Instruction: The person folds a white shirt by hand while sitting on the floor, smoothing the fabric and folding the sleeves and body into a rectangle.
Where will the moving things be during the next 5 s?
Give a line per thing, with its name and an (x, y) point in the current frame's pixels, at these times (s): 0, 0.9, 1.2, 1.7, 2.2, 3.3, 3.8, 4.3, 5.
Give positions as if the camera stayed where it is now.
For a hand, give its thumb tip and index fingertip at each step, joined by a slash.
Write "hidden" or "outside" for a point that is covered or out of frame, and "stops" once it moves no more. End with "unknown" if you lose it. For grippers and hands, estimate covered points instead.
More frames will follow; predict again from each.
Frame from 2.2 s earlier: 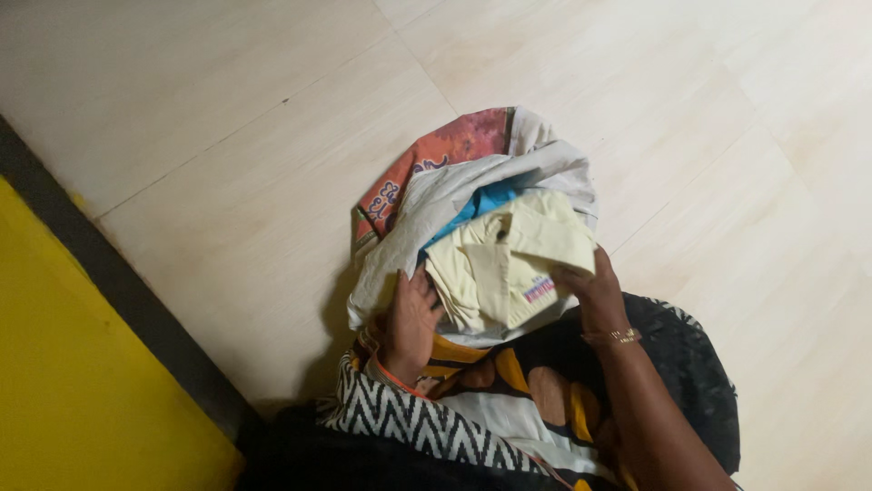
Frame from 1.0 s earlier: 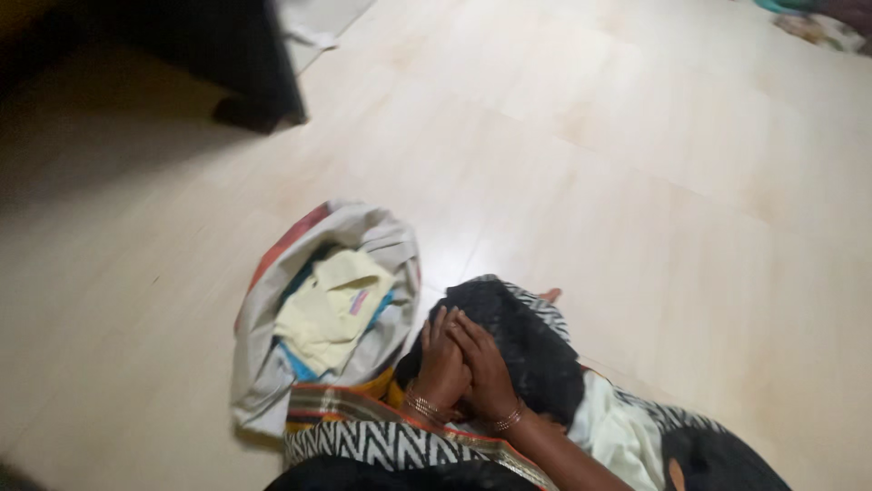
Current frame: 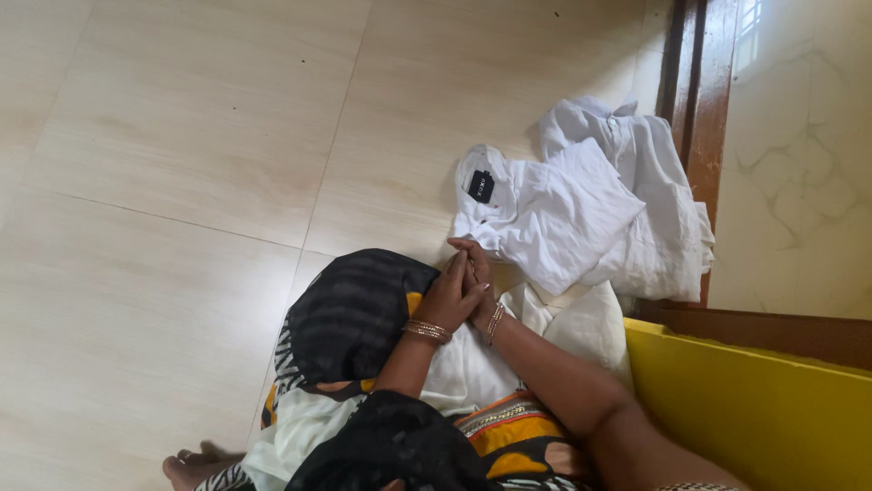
white shirt with dark buttons and black label: (548, 215) (453, 216) (300, 202) (286, 277) (284, 265) (221, 205) (291, 238) (281, 246) (283, 250)
left hand: (483, 289)/(460, 250) (410, 237)/(433, 232) (275, 227)/(317, 213) (157, 325)/(238, 293) (282, 340)/(273, 325) (114, 388)/(116, 347) (192, 316)/(202, 302) (178, 319)/(186, 307) (200, 320)/(201, 313)
right hand: (457, 259)/(450, 244) (436, 270)/(439, 244) (328, 354)/(312, 314) (306, 329)/(301, 296) (270, 286)/(270, 271) (114, 306)/(112, 201) (237, 294)/(229, 276) (203, 329)/(214, 312) (220, 308)/(222, 310)

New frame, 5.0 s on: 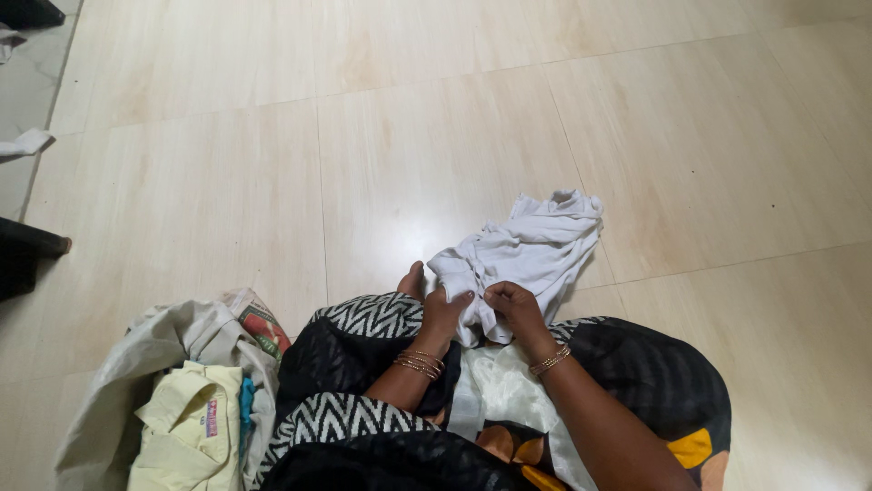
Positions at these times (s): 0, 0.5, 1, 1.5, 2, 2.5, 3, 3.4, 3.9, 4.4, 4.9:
white shirt with dark buttons and black label: (518, 262) (519, 260) (524, 256) (522, 257) (522, 257) (522, 260) (532, 256) (540, 261) (524, 266) stops
left hand: (472, 294)/(471, 286) (477, 298)/(480, 290) (484, 304)/(484, 295) (475, 292)/(478, 292) (470, 290)/(474, 285) (462, 290)/(470, 282) (451, 271)/(435, 265) (508, 322)/(500, 279) (453, 284)/(456, 272) (439, 278)/(434, 264) (425, 267)/(423, 265)
right hand: (487, 295)/(485, 296) (491, 297)/(486, 296) (495, 283)/(502, 276) (485, 291)/(487, 281) (484, 296)/(486, 283) (506, 275)/(510, 260) (488, 305)/(502, 292) (529, 286)/(523, 271) (633, 240)/(645, 220) (491, 289)/(497, 281) (504, 269)/(504, 275)

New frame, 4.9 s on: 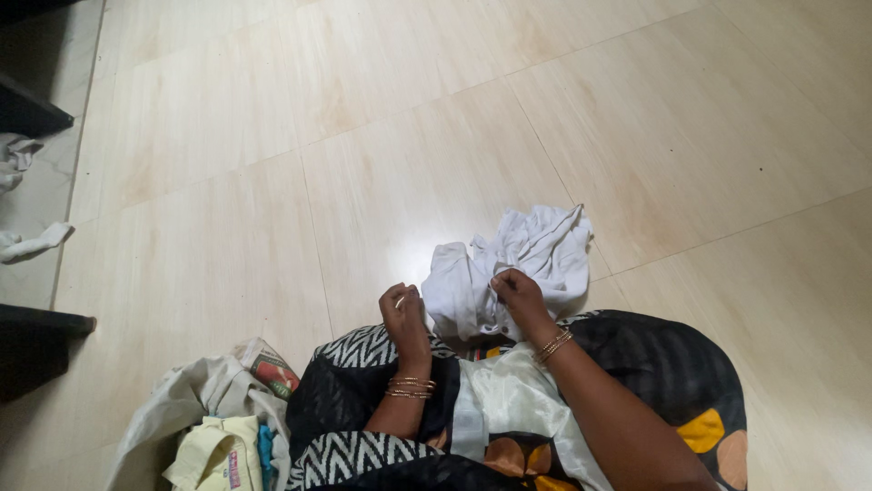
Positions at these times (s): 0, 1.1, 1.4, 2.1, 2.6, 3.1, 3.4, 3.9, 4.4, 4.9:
white shirt with dark buttons and black label: (510, 270) (514, 270) (518, 279) (518, 274) (475, 266) (471, 268) (463, 266) (421, 276) (464, 282) (458, 288)
left hand: (414, 292)/(412, 290) (466, 313)/(466, 307) (468, 317)/(470, 312) (432, 295)/(434, 293) (339, 299)/(338, 290) (370, 279)/(373, 273) (354, 302)/(351, 292) (287, 291)/(278, 286) (370, 280)/(371, 275) (346, 274)/(343, 263)
right hand: (493, 281)/(493, 287) (474, 307)/(478, 310) (504, 285)/(502, 287) (489, 313)/(499, 304) (618, 245)/(621, 244) (448, 337)/(465, 331) (469, 310)/(487, 279) (530, 264)/(521, 269) (470, 299)/(468, 287) (483, 290)/(484, 291)

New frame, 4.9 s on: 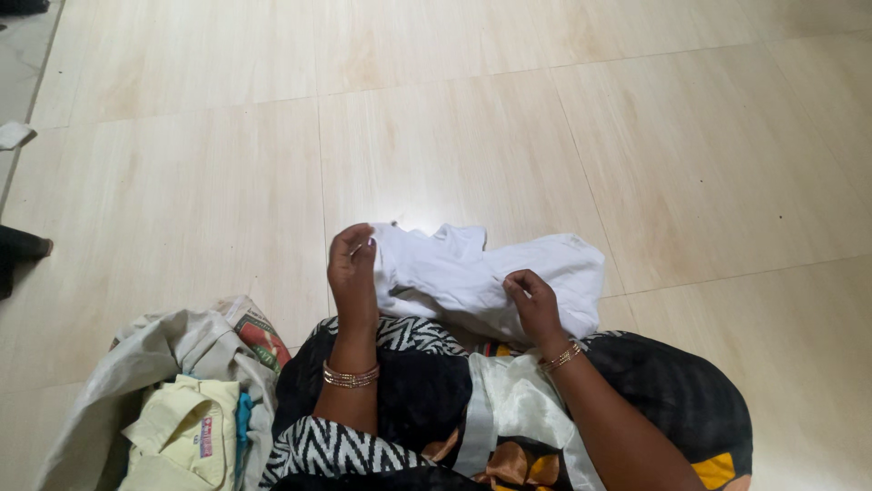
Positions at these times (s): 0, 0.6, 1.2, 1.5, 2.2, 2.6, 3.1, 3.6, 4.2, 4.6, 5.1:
white shirt with dark buttons and black label: (485, 280) (492, 276) (495, 277) (494, 276) (495, 281) (496, 281) (496, 279) (494, 273) (495, 281) (495, 274) (508, 256)
left hand: (377, 245)/(376, 232) (487, 299)/(479, 290) (490, 302)/(482, 293) (500, 302)/(492, 294) (485, 288)/(482, 288) (469, 273)/(465, 276) (461, 266)/(457, 269) (512, 303)/(501, 287) (475, 273)/(478, 268) (455, 262)/(457, 259) (443, 252)/(446, 253)
right hand: (505, 285)/(504, 286) (508, 289)/(505, 296) (508, 285)/(504, 291) (507, 286)/(501, 290) (549, 264)/(542, 265) (506, 290)/(515, 275) (512, 286)/(518, 285) (517, 282)/(513, 288) (565, 258)/(567, 249) (489, 312)/(502, 317) (594, 258)/(644, 233)

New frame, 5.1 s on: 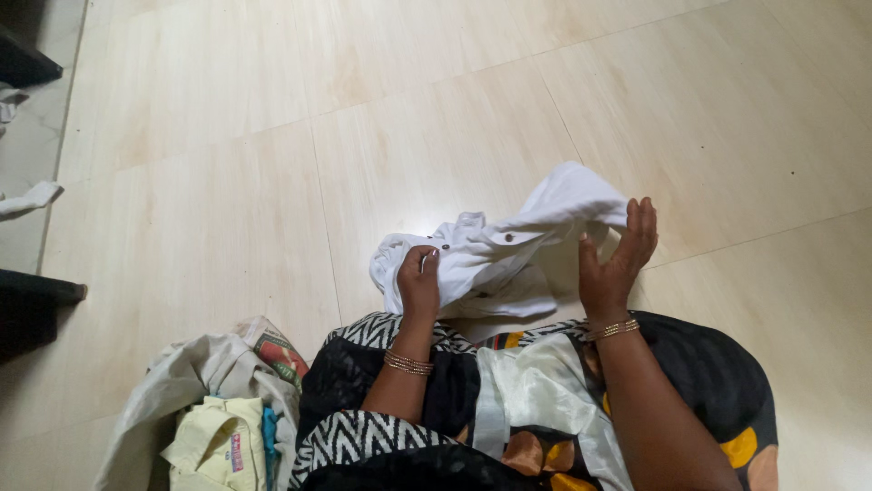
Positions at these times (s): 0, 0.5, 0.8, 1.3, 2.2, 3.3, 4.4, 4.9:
white shirt with dark buttons and black label: (497, 248) (506, 250) (508, 250) (509, 248) (511, 250) (514, 257) (510, 255) (506, 255)
left hand: (435, 252)/(437, 253) (442, 259)/(443, 258) (445, 258)/(440, 255) (494, 285)/(490, 296) (474, 270)/(476, 276) (466, 277)/(470, 278) (468, 269)/(475, 277) (487, 276)/(489, 278)
right hand: (582, 239)/(627, 207) (495, 287)/(495, 281) (498, 280)/(504, 264) (492, 287)/(488, 258) (484, 306)/(475, 288) (476, 328)/(468, 313) (485, 287)/(493, 277) (496, 279)/(495, 280)

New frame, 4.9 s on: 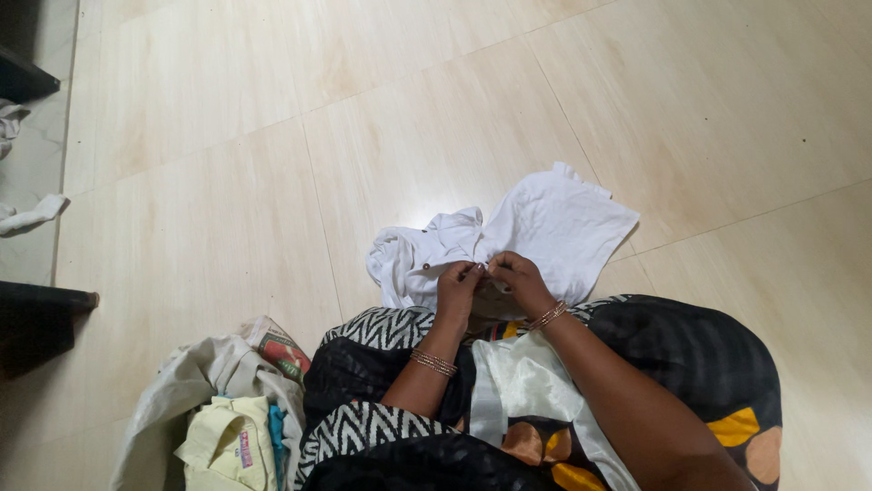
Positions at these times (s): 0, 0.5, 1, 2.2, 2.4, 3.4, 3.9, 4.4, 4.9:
left hand: (482, 267)/(485, 269) (479, 266)/(480, 271) (479, 267)/(481, 276) (449, 252)/(454, 258) (474, 260)/(481, 269) (467, 266)/(470, 274) (487, 272)/(489, 281) (439, 254)/(444, 259) (448, 256)/(450, 258)
right hand: (492, 269)/(492, 270) (493, 270)/(490, 270) (496, 267)/(494, 266) (507, 263)/(508, 262) (507, 263)/(505, 263) (481, 281)/(482, 282) (502, 264)/(502, 265) (581, 220)/(576, 219) (716, 200)/(737, 190)

